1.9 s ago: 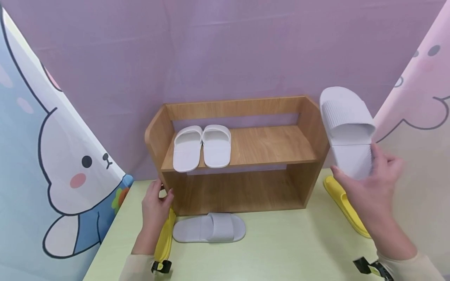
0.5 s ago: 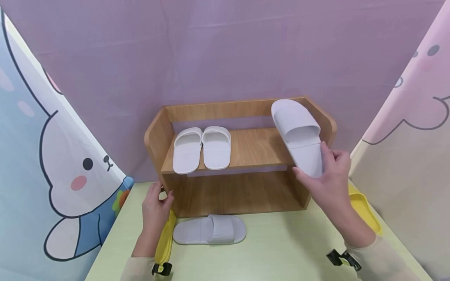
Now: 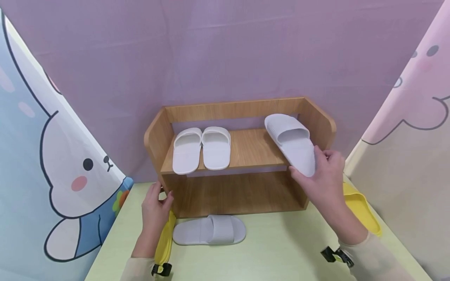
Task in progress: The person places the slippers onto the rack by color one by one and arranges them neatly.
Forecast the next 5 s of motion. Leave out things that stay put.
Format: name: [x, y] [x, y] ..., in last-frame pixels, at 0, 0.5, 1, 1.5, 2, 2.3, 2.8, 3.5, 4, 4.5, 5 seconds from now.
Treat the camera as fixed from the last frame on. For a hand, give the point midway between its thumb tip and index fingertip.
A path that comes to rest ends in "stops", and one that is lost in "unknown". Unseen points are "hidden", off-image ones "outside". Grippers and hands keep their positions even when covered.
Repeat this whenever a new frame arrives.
right hand: [302, 158] [300, 156] [298, 155] [293, 155] [293, 155] [296, 160] [309, 167] [318, 175] [315, 176] stops

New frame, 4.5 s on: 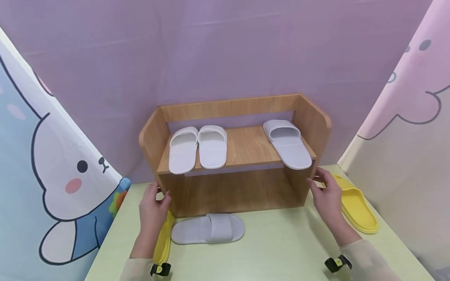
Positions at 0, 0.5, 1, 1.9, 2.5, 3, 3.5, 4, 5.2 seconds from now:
light gray slipper: [208, 229] [208, 229] [208, 229] [208, 229] [209, 229] [212, 230] [214, 231] [221, 232] [231, 224]
left hand: [165, 186] [164, 186] [163, 197] [196, 230] [196, 233] [196, 236] [196, 240] [204, 241] [211, 232]

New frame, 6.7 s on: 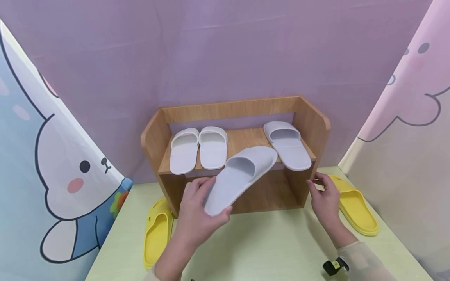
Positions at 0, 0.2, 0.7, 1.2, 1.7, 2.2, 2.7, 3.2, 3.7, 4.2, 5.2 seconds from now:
light gray slipper: [239, 176] [240, 172] [242, 161] [243, 153] [243, 148] [247, 150] [249, 150] [252, 148] stops
left hand: [222, 194] [225, 189] [229, 176] [235, 165] [237, 158] [240, 163] [242, 168] [251, 167] [255, 167] [256, 167] [245, 187]

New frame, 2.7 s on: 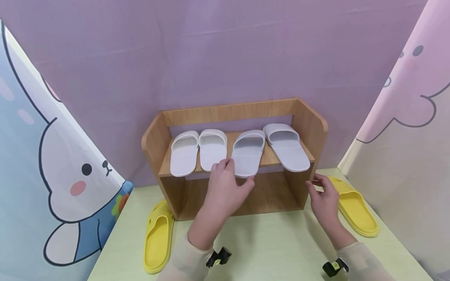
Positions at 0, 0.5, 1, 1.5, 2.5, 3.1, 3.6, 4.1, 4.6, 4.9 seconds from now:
left hand: [241, 169] [250, 168] [254, 168] [255, 169] [245, 188] [201, 207] [165, 217] [157, 233] [159, 244] [158, 244]

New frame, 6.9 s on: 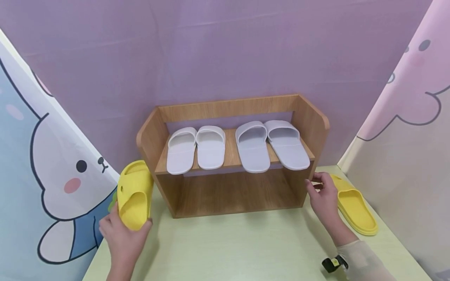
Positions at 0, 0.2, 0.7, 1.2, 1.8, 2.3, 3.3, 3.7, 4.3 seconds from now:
yellow slipper: [135, 196] [133, 192] [125, 183] [119, 179] [120, 179] [137, 180] [183, 185] [193, 188] [208, 196]
left hand: [131, 212] [129, 208] [124, 200] [119, 197] [121, 199] [138, 199] [175, 204] [183, 206] [195, 212]

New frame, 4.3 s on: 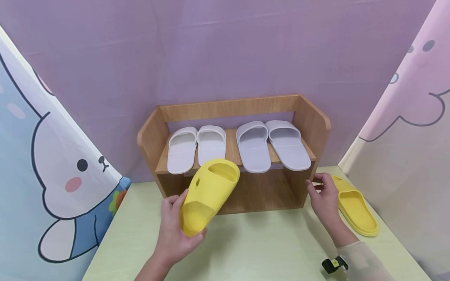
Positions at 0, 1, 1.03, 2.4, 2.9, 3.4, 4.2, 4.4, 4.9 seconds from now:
yellow slipper: [208, 196] [218, 205] [218, 205] [203, 196] [202, 194] stops
left hand: [195, 212] [203, 219] [202, 219] [192, 210] [194, 207] [197, 206] stops

